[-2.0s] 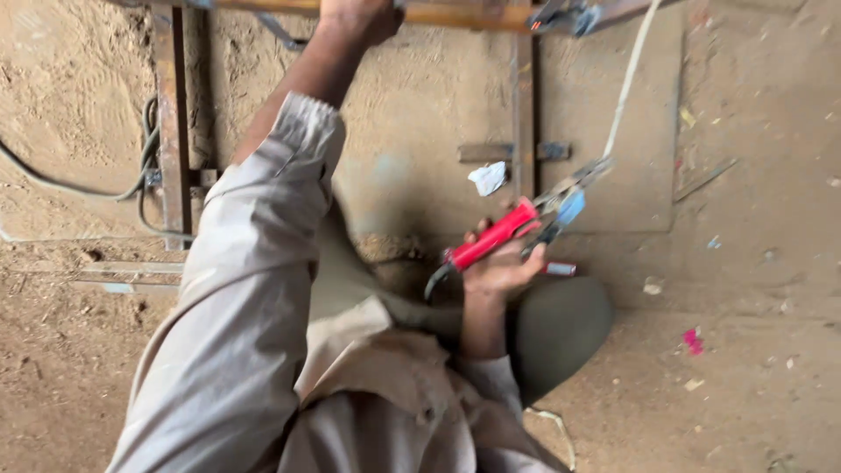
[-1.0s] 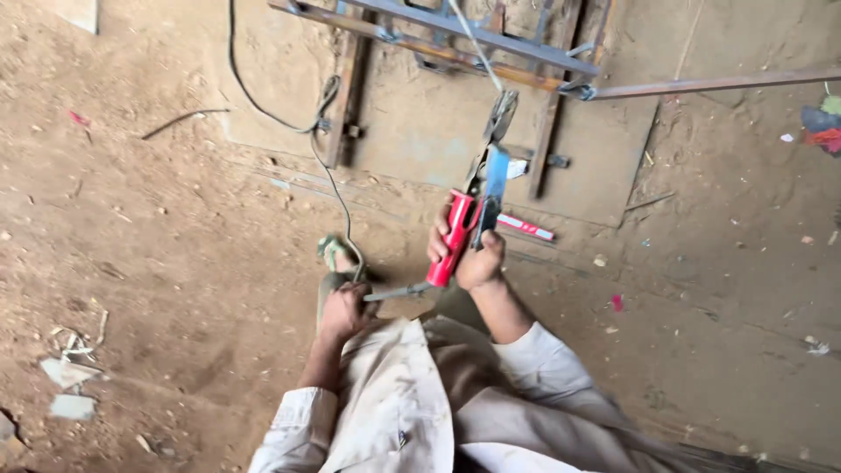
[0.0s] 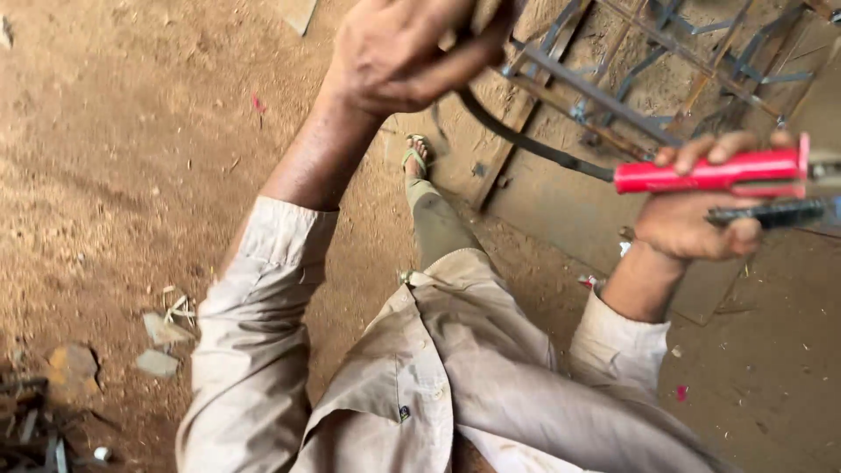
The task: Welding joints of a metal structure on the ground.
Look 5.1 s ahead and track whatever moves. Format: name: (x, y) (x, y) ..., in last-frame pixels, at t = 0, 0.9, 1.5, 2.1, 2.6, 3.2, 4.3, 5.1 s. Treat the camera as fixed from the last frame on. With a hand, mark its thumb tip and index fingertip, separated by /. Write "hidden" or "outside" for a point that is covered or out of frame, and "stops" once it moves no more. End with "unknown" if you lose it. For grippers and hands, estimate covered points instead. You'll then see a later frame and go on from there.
red and blue electrode holder: (749, 177) outside outside outside outside outside outside outside
electrode holder cable: (519, 138) outside outside outside outside outside outside outside
left hand: (466, 42)/(492, 21) outside outside outside outside outside outside outside
right hand: (744, 213)/(786, 135) outside outside outside outside outside outside outside

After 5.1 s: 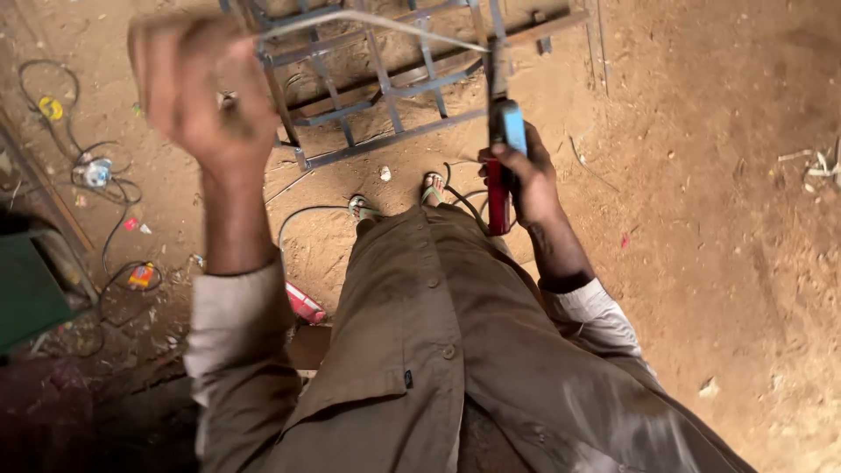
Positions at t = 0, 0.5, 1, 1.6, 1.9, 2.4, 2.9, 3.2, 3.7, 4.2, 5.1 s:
red and blue electrode holder: (503, 142) (466, 106) (385, 140) (443, 100) (442, 95) (437, 96) (395, 99) (393, 105) (416, 108) (425, 135) (395, 120)
welding electrode rod: (368, 20) (369, 42) (369, 57) (389, 26) (439, 43) hidden hidden hidden hidden (415, 82) (351, 83)
electrode holder cable: (309, 209) (279, 218) (224, 194) (345, 163) (384, 118) (377, 143) (365, 151) (363, 153) (371, 152) (372, 150) (365, 152)
left hand: (243, 36)/(233, 25) (469, 183)/(454, 152) (376, 206)/(370, 173) (293, 162)/(278, 155) (271, 109)/(235, 103) (259, 91)/(239, 90) (262, 91)/(246, 95) (263, 91)/(252, 97) (265, 92)/(256, 98) (267, 88)/(253, 90) (392, 147)/(388, 129)
right hand: (493, 152)/(502, 119) (479, 107)/(459, 106) (367, 199)/(372, 158) (429, 127)/(439, 112) (420, 123)/(446, 103) (420, 114)/(429, 104) (383, 125)/(401, 110) (385, 120)/(393, 112) (405, 110)/(412, 110) (414, 142)/(420, 140) (395, 131)/(399, 114)

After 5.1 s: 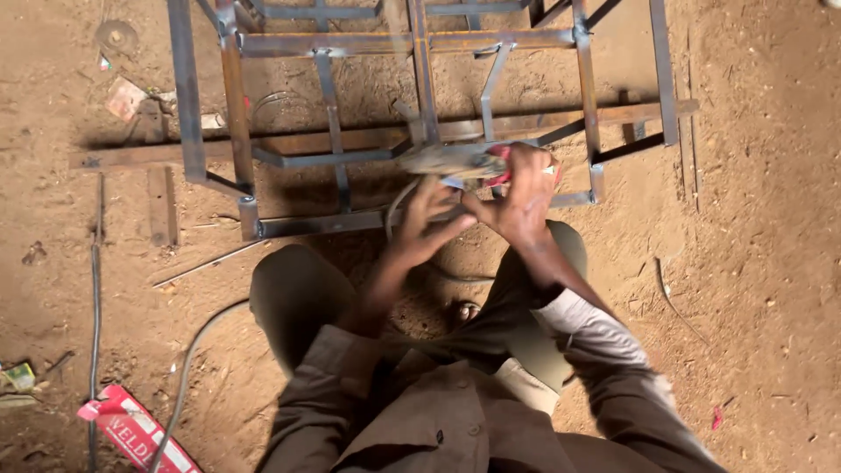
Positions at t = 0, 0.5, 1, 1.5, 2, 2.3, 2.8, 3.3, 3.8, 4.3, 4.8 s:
red and blue electrode holder: (476, 164) (527, 155) (500, 163) (507, 158) (500, 162) (499, 166) (509, 147) (532, 138) outside outside outside
welding electrode rod: (401, 66) (469, 43) (448, 75) (436, 74) (425, 73) (422, 68) (482, 20) outside hidden hidden hidden
electrode holder cable: (393, 217) (403, 203) (399, 201) (399, 197) (403, 197) (402, 199) (404, 213) (429, 255) (406, 158) (400, 161) (389, 158)
left hand: (467, 217)/(459, 177) (399, 79)/(398, 41) (390, 68)/(388, 48) (379, 74)/(369, 58) (370, 65)/(360, 59) (363, 76)/(355, 32) (508, 204)/(483, 167) (485, 180)/(473, 157) (197, 54)/(156, 45) (181, 55)/(157, 53) (177, 52)/(155, 53)
right hand: (463, 187)/(493, 151) (532, 208)/(503, 158) (490, 192)/(504, 143) (478, 179)/(529, 133) (479, 183)/(516, 139) (482, 183)/(504, 144) (521, 175)/(512, 156) (504, 179)/(508, 156) outside outside outside/(522, 4)

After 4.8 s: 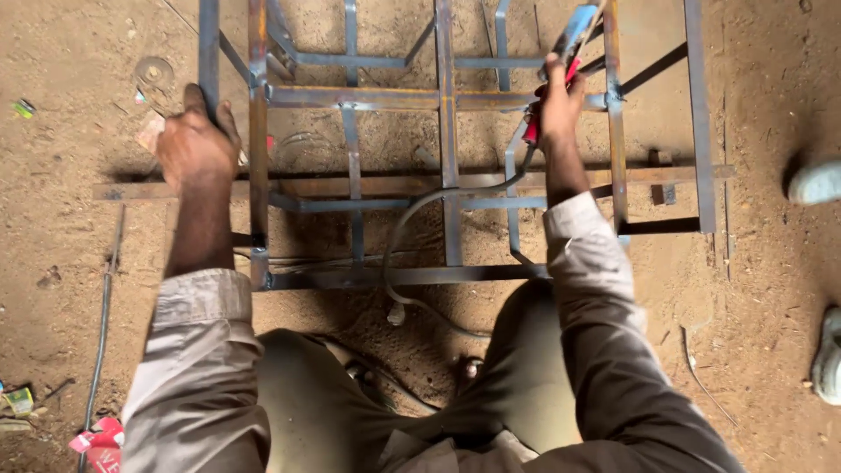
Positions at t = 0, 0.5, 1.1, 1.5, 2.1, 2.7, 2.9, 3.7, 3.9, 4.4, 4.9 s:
red and blue electrode holder: (562, 66) (511, 71) (512, 64) (509, 71) (510, 75) (514, 75) (515, 76) (518, 79) stops
left hand: (220, 108)/(199, 107) (218, 106)/(192, 101) (215, 109)/(193, 101) (218, 113)/(190, 100) (212, 113)/(180, 98) (209, 112)/(175, 99) (210, 114)/(176, 100) (205, 115)/(175, 106) (208, 111)/(183, 109) (212, 110)/(185, 105) (210, 111)/(192, 116)
right hand: (556, 58)/(560, 72) (516, 69)/(499, 84) (513, 64)/(498, 85) (516, 68)/(497, 90) (516, 71)/(496, 96) (519, 73)/(500, 99) (524, 73)/(502, 99) (527, 77)/(503, 101) (528, 76)/(503, 100) stops

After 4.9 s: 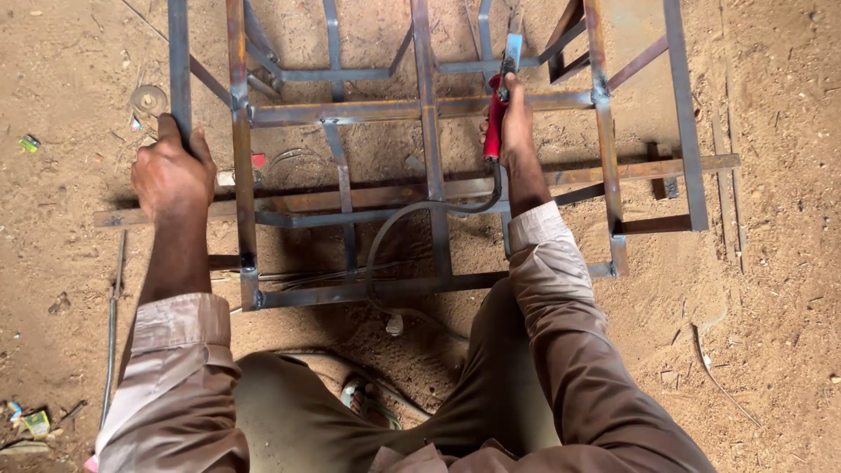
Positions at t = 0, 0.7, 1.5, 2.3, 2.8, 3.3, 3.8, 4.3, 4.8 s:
red and blue electrode holder: (506, 79) (506, 79) (510, 82) (386, 54) (388, 44) (387, 51) (393, 42) stops
welding electrode rod: hidden outside outside (368, 1) outside outside outside stops
electrode holder cable: (401, 213) (402, 214) (402, 214) (397, 229) (380, 291) (382, 246) (387, 236) (386, 231) (387, 227)
left hand: (194, 136)/(177, 142) (196, 133)/(176, 135) (198, 136)/(171, 126) (213, 135)/(189, 126) (204, 128)/(182, 117) (210, 130)/(191, 127) (208, 131)/(188, 124) stops
right hand: (515, 74)/(491, 103) (515, 77)/(493, 102) (520, 76)/(496, 98) (388, 66)/(415, 56) (393, 52)/(415, 51) (391, 52)/(407, 58) (397, 50)/(411, 55) stops

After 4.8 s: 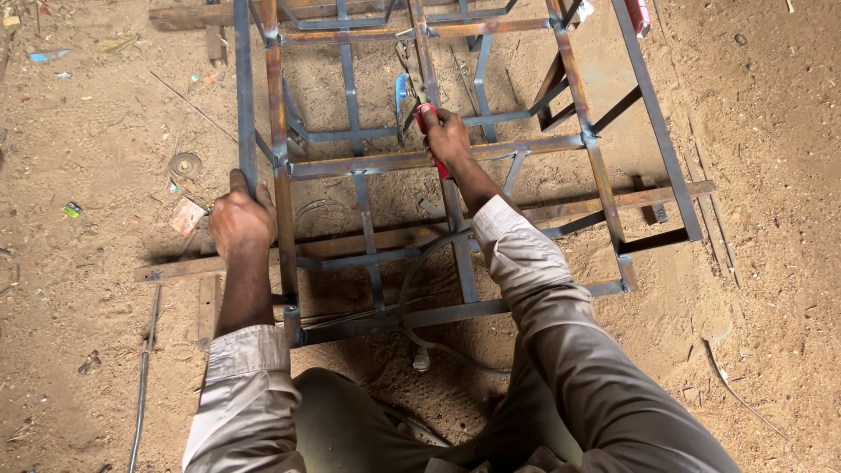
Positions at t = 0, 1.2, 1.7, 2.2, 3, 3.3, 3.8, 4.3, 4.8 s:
right hand: (425, 109)/(430, 113) (425, 109)/(429, 118) (427, 110)/(430, 118) (422, 111)/(429, 121) (420, 112)/(426, 121) (415, 112)/(424, 122) (413, 117)/(420, 125) stops

